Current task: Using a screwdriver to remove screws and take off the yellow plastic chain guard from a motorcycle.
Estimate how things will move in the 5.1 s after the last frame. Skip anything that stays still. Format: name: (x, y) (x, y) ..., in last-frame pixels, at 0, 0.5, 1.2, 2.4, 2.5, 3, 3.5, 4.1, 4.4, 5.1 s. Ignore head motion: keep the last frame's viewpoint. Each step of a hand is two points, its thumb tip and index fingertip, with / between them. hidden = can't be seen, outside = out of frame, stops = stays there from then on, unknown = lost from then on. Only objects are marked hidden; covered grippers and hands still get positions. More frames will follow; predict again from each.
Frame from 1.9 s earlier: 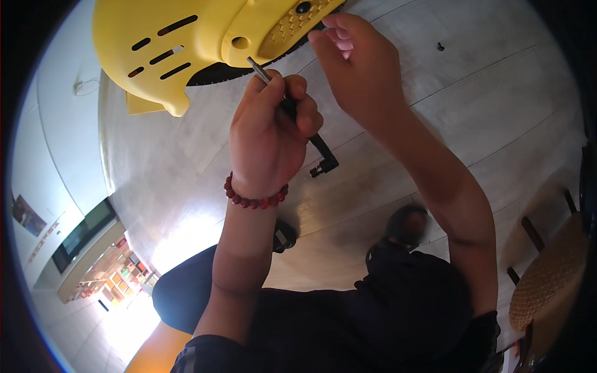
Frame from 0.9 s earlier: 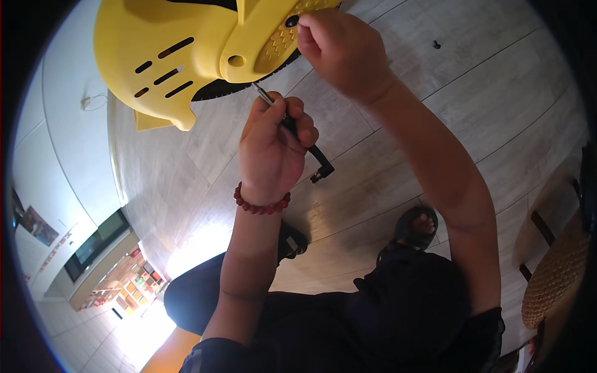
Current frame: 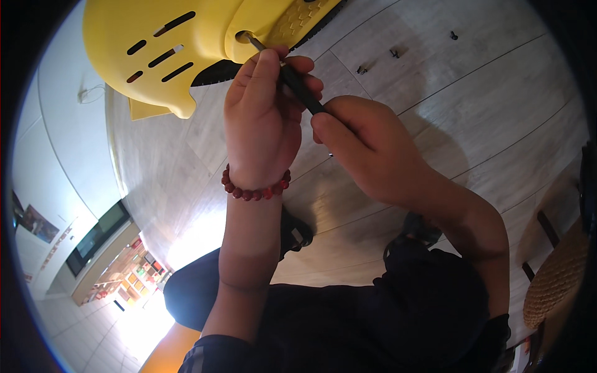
black-handled screwdriver with socket end: (298, 89) (293, 91) (299, 95) (306, 85) (307, 85) (300, 94) (295, 98) (297, 97) (298, 98) (308, 79)
left hand: (256, 58)/(285, 50) (259, 48)/(282, 56) (250, 53)/(284, 42) (277, 45)/(293, 32) (277, 53)/(294, 41) (262, 57)/(291, 43) (258, 56)/(288, 40) (254, 56)/(282, 33) (253, 61)/(279, 37) (264, 56)/(286, 34)
right hand: (319, 125)/(333, 142) (309, 114)/(310, 152) (320, 143)/(334, 125) (326, 147)/(322, 99) (329, 140)/(324, 91) (330, 110)/(301, 124) (318, 165)/(316, 141) (308, 161)/(301, 114) (317, 165)/(317, 121) (325, 138)/(310, 78)

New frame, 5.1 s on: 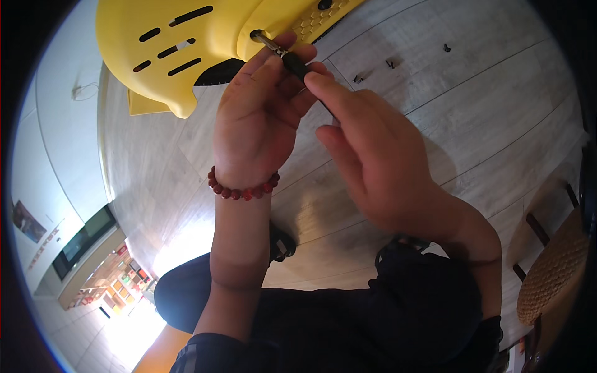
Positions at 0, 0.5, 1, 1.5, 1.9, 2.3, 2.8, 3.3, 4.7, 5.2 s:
black-handled screwdriver with socket end: (311, 82) (309, 90) (302, 97) (319, 78) (320, 88) (313, 95) (306, 94) (304, 95) (314, 92) (317, 88)
left hand: (268, 58)/(290, 39) (270, 72)/(288, 37) (265, 69)/(283, 39) (278, 68)/(298, 41) (279, 64)/(299, 40) (280, 70)/(295, 42) stops
right hand: (325, 139)/(315, 79) (327, 152)/(324, 98) (332, 152)/(320, 95) (332, 131)/(335, 96) (327, 146)/(314, 95) (348, 144)/(343, 98) (322, 169)/(319, 95) (325, 154)/(314, 128) (342, 155)/(343, 91) (351, 152)/(362, 91)

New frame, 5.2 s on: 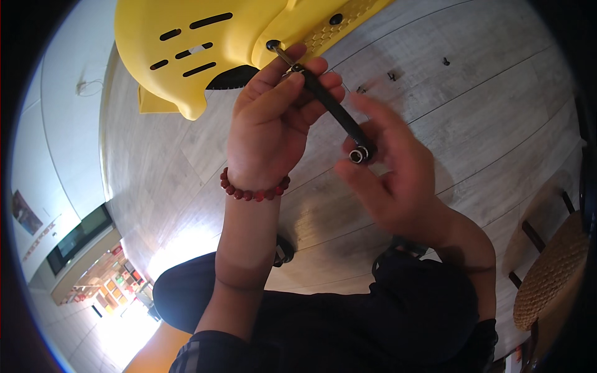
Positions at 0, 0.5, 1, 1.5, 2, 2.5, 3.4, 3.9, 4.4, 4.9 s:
black-handled screwdriver with socket end: (323, 94) (340, 89) (422, 118) (423, 117) (422, 119) (420, 119) (415, 117) stops
yellow plastic chain guard: (330, 15) (330, 15) (329, 14) (332, 17) (336, 18) (341, 18) (342, 30) (350, 30) (344, 30) (336, 42)
left hand: (286, 77)/(305, 50) (273, 80)/(297, 68) (246, 51)/(293, 50) (247, 54)/(286, 50) (249, 47)/(281, 38) (253, 49)/(284, 42) (257, 48)/(286, 43) (254, 47)/(289, 45) (248, 52)/(283, 44) (245, 56)/(277, 50)
right hand: (352, 155)/(363, 99) (378, 127)/(367, 98) (439, 129)/(432, 116) (436, 126)/(430, 116) (436, 128)/(430, 118) (438, 124)/(433, 116) (418, 34)/(393, 27) (433, 28)/(403, 11) (425, 25)/(405, 14) (413, 44)/(394, 37)

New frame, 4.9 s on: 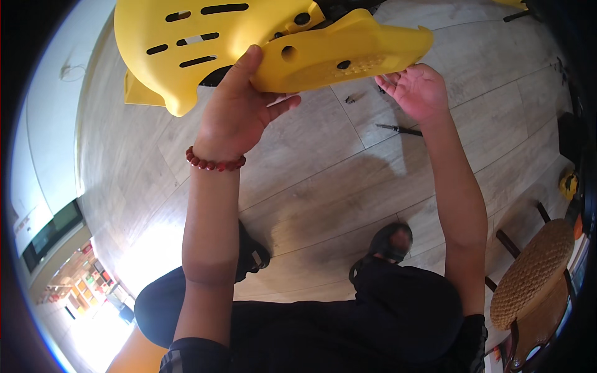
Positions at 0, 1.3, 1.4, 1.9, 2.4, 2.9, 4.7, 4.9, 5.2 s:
black-handled screwdriver with socket end: (405, 131) (405, 131) (405, 131) (405, 131) (406, 135) (395, 105) (322, 119) (327, 117) (329, 115)
yellow plastic chain guard: (343, 51) (356, 37) (358, 35) (358, 37) (354, 38) (350, 36) stops
left hand: (249, 51)/(280, 51) (260, 47)/(281, 40) (260, 46)/(284, 41) (262, 49)/(285, 42) (263, 45)/(284, 40) (270, 50)/(292, 46) (265, 40)/(287, 35) stops
right hand: (409, 61)/(391, 51) (419, 75)/(412, 68) (412, 86)/(408, 79) (409, 119)/(409, 103) (418, 143)/(419, 134) (470, 138)/(470, 122) (342, 132)/(346, 115) (343, 127)/(343, 114) (347, 122)/(343, 113)

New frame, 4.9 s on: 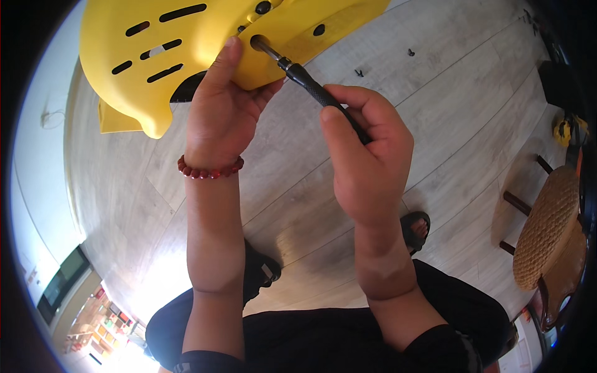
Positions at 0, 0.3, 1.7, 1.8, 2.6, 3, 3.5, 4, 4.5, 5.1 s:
black-handled screwdriver with socket end: (311, 87) (312, 85) (307, 78) (300, 86) (308, 69) (297, 92) (306, 90) stops
right hand: (330, 112)/(327, 98) (333, 106)/(327, 98) (354, 99)/(347, 120) (336, 110)/(339, 118) (389, 114)/(372, 83) (373, 135)/(384, 81) (356, 144)/(365, 93) (369, 138)/(360, 97) (371, 123)/(357, 96) (371, 134)/(358, 93)

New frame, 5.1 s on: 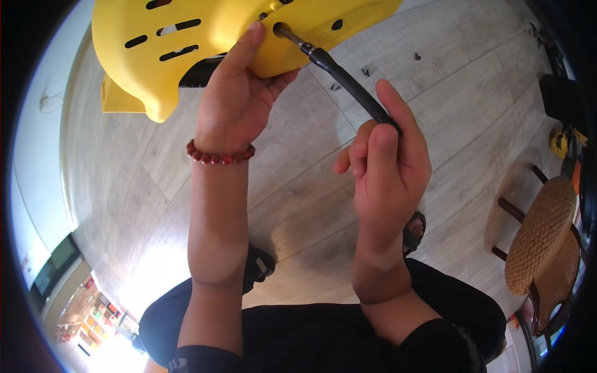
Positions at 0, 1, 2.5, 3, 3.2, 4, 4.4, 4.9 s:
right hand: (386, 127)/(374, 88) (360, 135)/(379, 82) (363, 115)/(406, 80) (360, 124)/(380, 80) (393, 120)/(426, 79) (372, 109)/(374, 102) (358, 115)/(376, 85) (389, 110)/(406, 82)

